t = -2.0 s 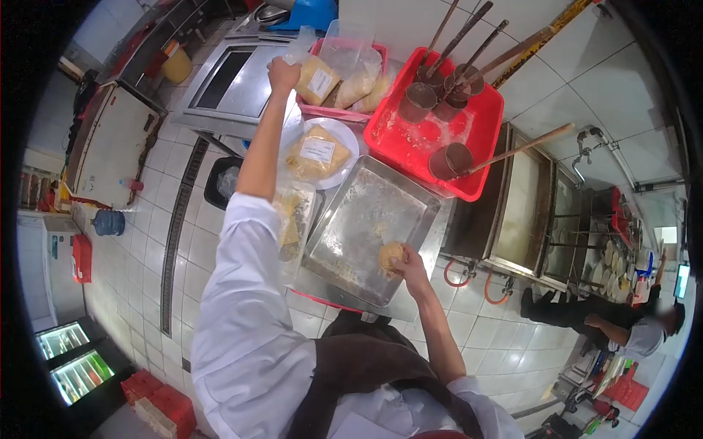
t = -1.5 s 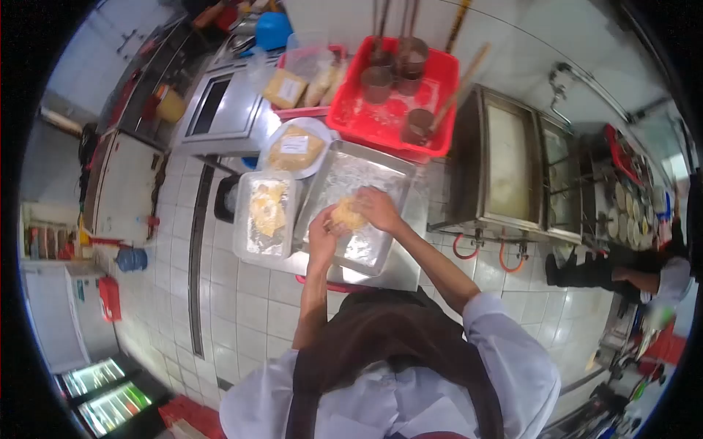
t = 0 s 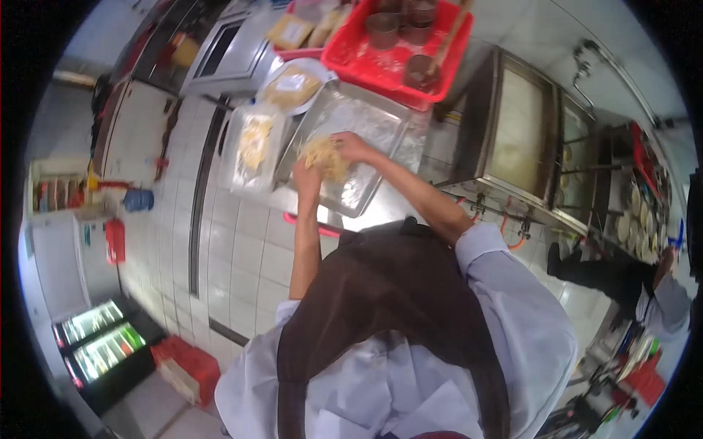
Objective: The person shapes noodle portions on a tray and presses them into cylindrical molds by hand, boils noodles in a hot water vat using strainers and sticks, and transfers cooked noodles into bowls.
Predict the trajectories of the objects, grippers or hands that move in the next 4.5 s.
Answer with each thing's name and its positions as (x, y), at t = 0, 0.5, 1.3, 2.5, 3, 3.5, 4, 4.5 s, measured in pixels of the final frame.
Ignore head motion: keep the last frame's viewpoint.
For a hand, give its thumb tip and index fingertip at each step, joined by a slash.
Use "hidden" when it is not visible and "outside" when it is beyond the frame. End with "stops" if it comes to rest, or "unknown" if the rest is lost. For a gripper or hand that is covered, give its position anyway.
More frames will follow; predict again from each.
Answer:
portion of raw yellow noodles: (323, 157) (326, 159) (328, 159) (326, 158) (338, 157) (371, 143) (411, 68) (417, 73)
left hand: (320, 165)/(322, 156) (322, 158)/(319, 149) (314, 149)/(315, 145) (322, 149)/(322, 141) (332, 182)/(323, 166) (335, 179)/(336, 153) (380, 123)/(372, 100) (414, 77)/(409, 71)
right hand: (332, 154)/(326, 150) (332, 154)/(326, 153) (332, 158)/(325, 150) (330, 146)/(324, 140) (341, 145)/(333, 127) (379, 143)/(368, 133) (418, 63)/(408, 58) (440, 76)/(437, 66)

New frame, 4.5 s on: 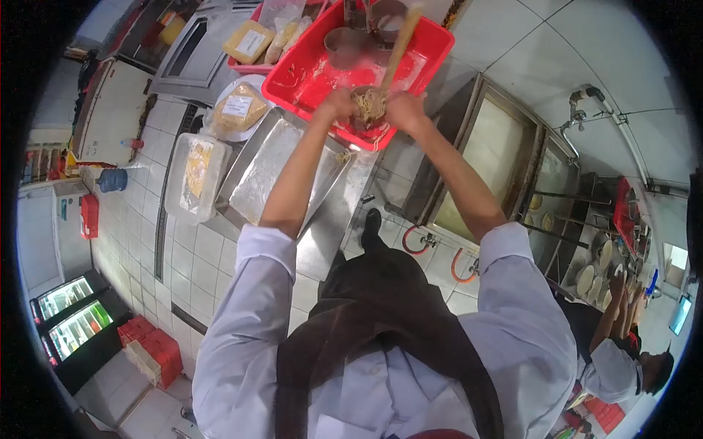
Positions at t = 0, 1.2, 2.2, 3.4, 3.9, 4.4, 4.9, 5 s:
portion of raw yellow noodles: (368, 106) (369, 118) (369, 118) (369, 118) (427, 151) (587, 349) (623, 283) (626, 264)
long-handled noodle strainer with dark handle: (368, 108) (368, 108) (368, 108) (368, 108) (415, 140) (583, 329) (618, 273) (621, 254)
left hand: (362, 111)/(361, 101) (383, 161)/(381, 154) (354, 113)/(369, 111) (360, 103)/(362, 93) (427, 43)/(392, 37) unknown
right hand: (391, 115)/(391, 101) (395, 135)/(389, 144) (418, 110)/(427, 110) (377, 100)/(376, 96) (476, 223)/(473, 222) (518, 345)/(516, 342) (562, 292)/(556, 293) (562, 283)/(556, 286)

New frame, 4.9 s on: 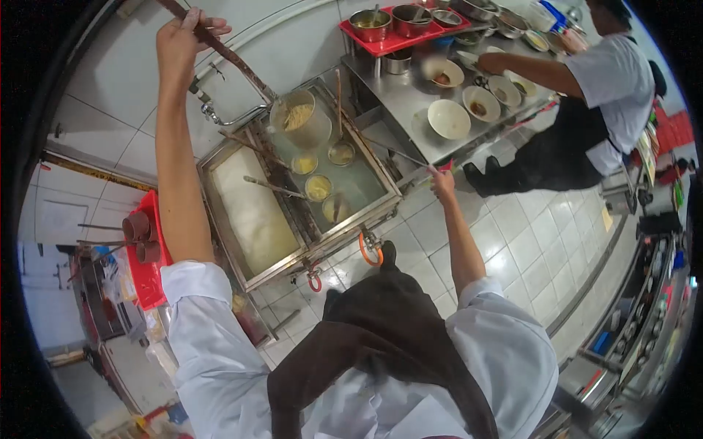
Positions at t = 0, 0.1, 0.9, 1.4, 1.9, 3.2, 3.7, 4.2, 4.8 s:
portion of raw yellow noodles: (298, 116) (302, 94) (311, 121) hidden hidden hidden hidden hidden hidden
long-handled noodle strainer with dark handle: (300, 119) (302, 97) (308, 122) (313, 122) (310, 124) (317, 124) (312, 122) (316, 120) (321, 125)
metal tongs with pink handle: (409, 159) (401, 154) (382, 100) (343, 86) hidden hidden (329, 96) (328, 97) (326, 102)
left hand: (195, 8)/(210, 18) (219, 8)/(230, 19) (266, 82)/(269, 85) (283, 90)/(287, 92) (268, 90)/(274, 93) (299, 95)/(288, 101) (272, 83)/(269, 89) (281, 79)/(282, 80) (297, 82)/(299, 78)
right hand: (430, 167)/(435, 173) (424, 161)/(430, 167) (399, 93)/(404, 98) (344, 88)/(351, 89) (367, 63)/(367, 70) (451, 84)/(443, 85) (329, 91)/(330, 96) (329, 92)/(332, 95) (323, 99)/(326, 97)

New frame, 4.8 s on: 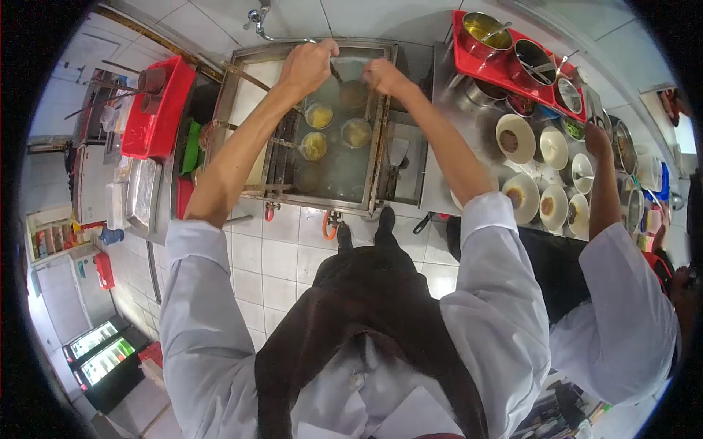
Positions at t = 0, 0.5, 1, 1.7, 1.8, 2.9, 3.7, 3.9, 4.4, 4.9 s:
noodle strainer with wide wooden handle: (311, 177) (311, 177) (311, 177) (295, 183) (315, 186) (357, 159) (358, 165) (355, 169) (349, 167) (343, 150)
noodle strainer with thin wooden handle: (314, 146) (314, 146) (314, 146) (314, 146) (314, 146) (314, 146) (309, 162) (307, 167) (292, 168) (302, 172)
left hand: (326, 53)/(333, 48) (331, 49)/(337, 46) (191, 121)/(193, 102) (201, 217)/(208, 222) (243, 241)/(241, 241) (232, 134)/(251, 134) (258, 211)/(272, 208) (265, 219)/(272, 220) (244, 211)/(237, 219) (257, 234)/(252, 234)
right hand: (364, 77)/(369, 76) (364, 74)/(368, 73) (456, 146)/(455, 149) (339, 209)/(334, 215) (312, 206)/(299, 219) (320, 218)/(328, 227) (328, 226)/(333, 235) (328, 224)/(332, 231) (318, 233)/(324, 241) (319, 227)/(327, 237)

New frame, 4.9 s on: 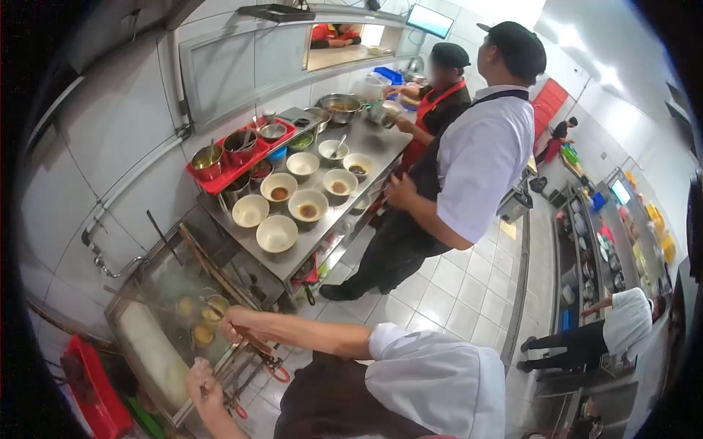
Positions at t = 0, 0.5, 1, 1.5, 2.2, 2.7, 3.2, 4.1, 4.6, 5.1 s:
noodle strainer with thin wooden handle: (203, 334) (200, 331) (192, 332) (191, 332) (194, 326) (189, 328) (192, 334) (192, 332) (193, 333) (200, 330)
right hand: (224, 326)/(231, 323) (225, 326)/(230, 323) (222, 328)/(231, 323) (219, 326)/(226, 324) (224, 328)/(229, 325) (227, 338)/(231, 333) (228, 333)/(233, 329) (232, 340)/(235, 336) (243, 336)/(246, 332) (250, 328)/(249, 323)

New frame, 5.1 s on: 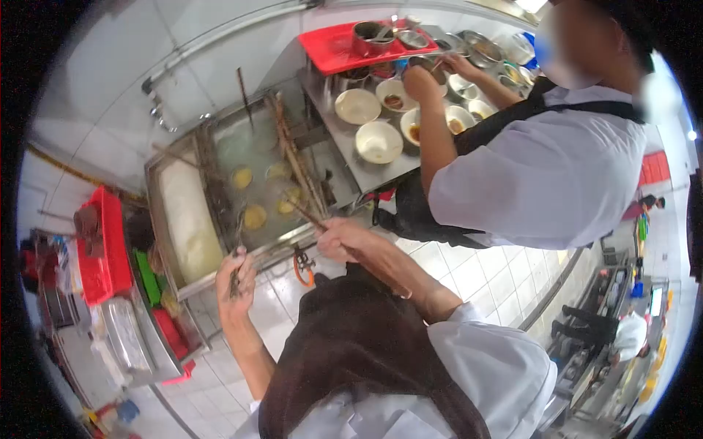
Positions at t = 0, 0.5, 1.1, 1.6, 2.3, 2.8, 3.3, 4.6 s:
noodle strainer with wide wooden handle: (290, 201) (288, 182) (269, 177) (278, 181) (282, 189) (285, 192) (270, 183) (301, 199)
noodle strainer with thin wooden handle: (253, 216) (261, 197) (246, 196) (250, 201) (256, 209) (252, 209) (238, 205) (253, 220)
left hand: (240, 258)/(242, 254) (245, 242)/(249, 237) (254, 234)/(254, 230) (252, 243)/(250, 238) (249, 251)/(250, 244) (247, 251)/(248, 246) (234, 257)/(237, 252) (240, 263)/(247, 253)
right hand: (321, 243)/(322, 236) (312, 232)/(319, 225) (304, 213)/(306, 207) (306, 220)/(309, 216) (310, 229)/(314, 224) (313, 228)/(316, 224) (310, 220)/(313, 217) (338, 247)/(341, 252)

